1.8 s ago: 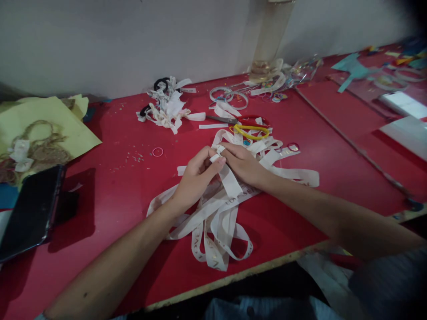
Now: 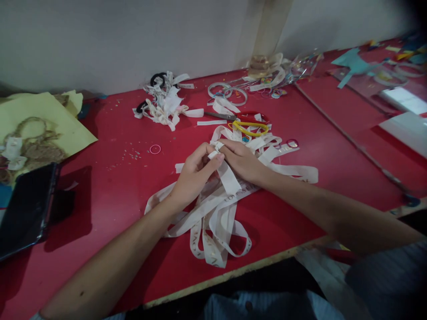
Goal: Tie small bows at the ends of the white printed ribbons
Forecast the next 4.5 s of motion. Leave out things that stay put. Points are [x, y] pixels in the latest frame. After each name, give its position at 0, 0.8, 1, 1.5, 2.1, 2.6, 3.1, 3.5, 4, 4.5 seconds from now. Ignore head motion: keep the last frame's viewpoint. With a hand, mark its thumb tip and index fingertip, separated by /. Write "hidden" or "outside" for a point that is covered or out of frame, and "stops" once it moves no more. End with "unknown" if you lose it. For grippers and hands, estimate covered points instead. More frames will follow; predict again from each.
white printed ribbon bow: [218, 152] [216, 150] [216, 151] [213, 152] [217, 153] [208, 144] [201, 144] [202, 143] [216, 144] [217, 147]
left hand: [224, 155]/[216, 164] [221, 153]/[213, 163] [217, 152]/[211, 161] [219, 155]/[209, 163] [222, 156]/[219, 170] [210, 147]/[206, 163] [202, 141]/[195, 159] [204, 143]/[200, 159] [213, 152]/[215, 167] [225, 160]/[225, 166]
right hand: [217, 147]/[221, 158] [216, 145]/[220, 158] [217, 144]/[221, 157] [215, 144]/[219, 157] [218, 143]/[222, 157] [214, 148]/[211, 151] [213, 156]/[198, 142] [213, 150]/[201, 146] [221, 141]/[217, 144] [221, 138]/[217, 141]

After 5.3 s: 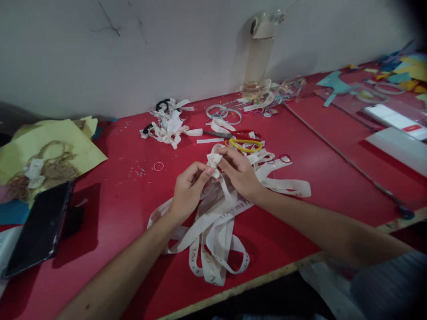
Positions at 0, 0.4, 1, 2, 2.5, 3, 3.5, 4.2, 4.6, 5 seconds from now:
white printed ribbon bow: [215, 166] [215, 167] [216, 168] [216, 168] [215, 167] [218, 168] [217, 168] [216, 169] [217, 171] [215, 179]
left hand: [213, 169]/[214, 177] [220, 177]/[214, 180] [218, 174]/[218, 181] [221, 176]/[219, 183] [222, 177]/[218, 184] [218, 176]/[219, 184] [218, 175]/[219, 184] [216, 176]/[218, 184] [211, 176]/[211, 187] [213, 187]/[213, 195]
right hand: [216, 159]/[213, 160] [216, 158]/[216, 165] [217, 156]/[214, 164] [215, 159]/[215, 168] [215, 160]/[215, 168] [219, 157]/[216, 166] [217, 158]/[213, 165] [216, 161]/[213, 165] [219, 162]/[218, 168] [217, 171]/[209, 174]

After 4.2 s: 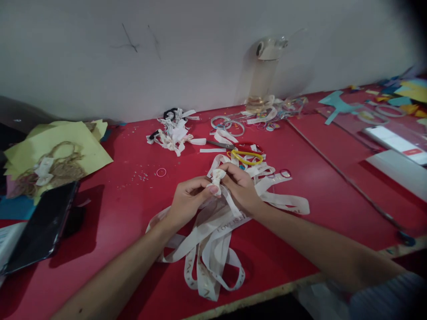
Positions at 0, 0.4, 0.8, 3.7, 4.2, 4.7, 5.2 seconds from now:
white printed ribbon bow: [217, 180] [218, 183] [216, 191] [212, 183] [213, 183] [216, 178] [213, 183]
left hand: [216, 188]/[218, 195] [212, 188]/[211, 198] [213, 198]/[213, 206] unknown
right hand: [218, 173]/[215, 176] [221, 174]/[219, 180] [218, 183]/[210, 185] [215, 176]/[206, 177] [215, 176]/[206, 178] [217, 173]/[209, 173] [214, 176]/[206, 177]

